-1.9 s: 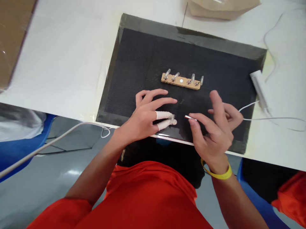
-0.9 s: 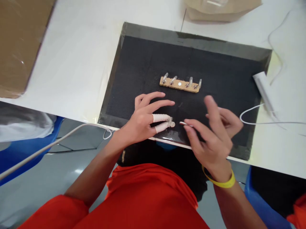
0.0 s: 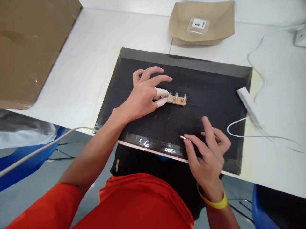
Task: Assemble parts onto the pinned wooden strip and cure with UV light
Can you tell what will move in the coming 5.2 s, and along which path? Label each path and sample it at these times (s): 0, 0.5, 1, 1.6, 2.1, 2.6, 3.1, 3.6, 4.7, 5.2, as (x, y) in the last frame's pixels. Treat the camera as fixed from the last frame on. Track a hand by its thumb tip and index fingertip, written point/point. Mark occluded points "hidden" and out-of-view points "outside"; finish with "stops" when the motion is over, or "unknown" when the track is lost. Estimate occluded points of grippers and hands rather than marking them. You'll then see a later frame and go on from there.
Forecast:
left hand: (167, 97)/(167, 99) (168, 97)/(168, 97) (168, 98)/(167, 100) (167, 100)/(166, 96) (165, 99)/(163, 97) (163, 96)/(161, 98) (159, 97)/(160, 98) (160, 102)/(162, 96) (161, 103)/(156, 98) (158, 104)/(156, 103)

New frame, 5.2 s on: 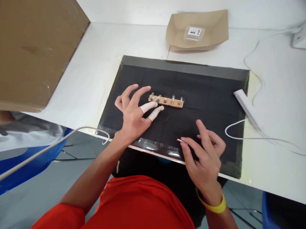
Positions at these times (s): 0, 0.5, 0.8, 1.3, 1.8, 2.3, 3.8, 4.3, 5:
left hand: (157, 107)/(155, 106) (157, 104)/(152, 108) (158, 104)/(152, 106) (155, 104)/(154, 104) (151, 117)/(154, 113) (162, 115)/(153, 115) (135, 121)/(145, 122) (140, 116)/(144, 112) (142, 118)/(143, 119)

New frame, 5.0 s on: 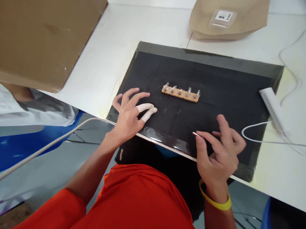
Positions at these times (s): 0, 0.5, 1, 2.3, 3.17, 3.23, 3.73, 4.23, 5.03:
small clear plastic tube: hidden (148, 107) (148, 108) hidden hidden hidden hidden hidden (170, 108)
left hand: (153, 108)/(154, 109) (141, 105)/(147, 103) (145, 105)/(145, 102) (153, 108)/(153, 112) (181, 91)/(176, 97) (180, 91)/(176, 97) (180, 91)/(177, 92) unknown

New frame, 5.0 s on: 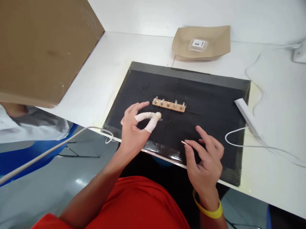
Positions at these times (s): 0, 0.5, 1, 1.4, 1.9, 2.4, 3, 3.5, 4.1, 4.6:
small clear plastic tube: (160, 120) (142, 124) hidden hidden hidden hidden (135, 122) (135, 122) hidden hidden
left hand: (156, 115)/(157, 118) (139, 120)/(142, 117) (144, 120)/(142, 117) (143, 122)/(139, 124) (136, 121)/(143, 115) (137, 118)/(140, 115) (134, 115)/(137, 111) (128, 124)/(140, 119) (130, 117)/(139, 120) (130, 119)/(136, 124)

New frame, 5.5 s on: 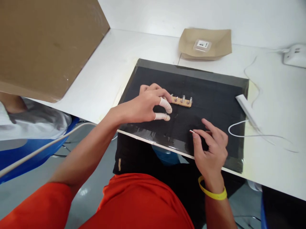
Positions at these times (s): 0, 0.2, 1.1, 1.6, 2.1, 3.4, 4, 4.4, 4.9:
small clear plastic tube: (143, 116) (143, 116) (143, 116) (143, 116) (143, 116) (143, 116) (143, 116) (178, 96) (178, 96)
left hand: (169, 118)/(169, 116) (175, 109)/(178, 100) (176, 95)/(183, 78) (176, 95)/(182, 81) (179, 97)/(179, 86) (177, 99)/(177, 102) (179, 107)/(186, 92) (180, 104)/(181, 97) (180, 103)/(178, 98)

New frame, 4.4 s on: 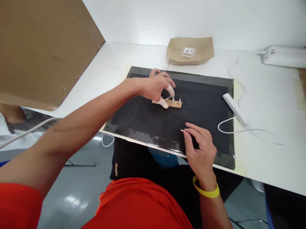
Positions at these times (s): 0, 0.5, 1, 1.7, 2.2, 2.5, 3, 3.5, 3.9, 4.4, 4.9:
left hand: (170, 106)/(171, 99) (170, 104)/(169, 100) (168, 107)/(173, 94) (169, 105)/(168, 100) (165, 109)/(166, 103) (164, 108)/(165, 103) (170, 108)/(172, 94) (171, 105)/(168, 100) (170, 106)/(169, 99) (168, 105)/(169, 98) (168, 109)/(169, 97)

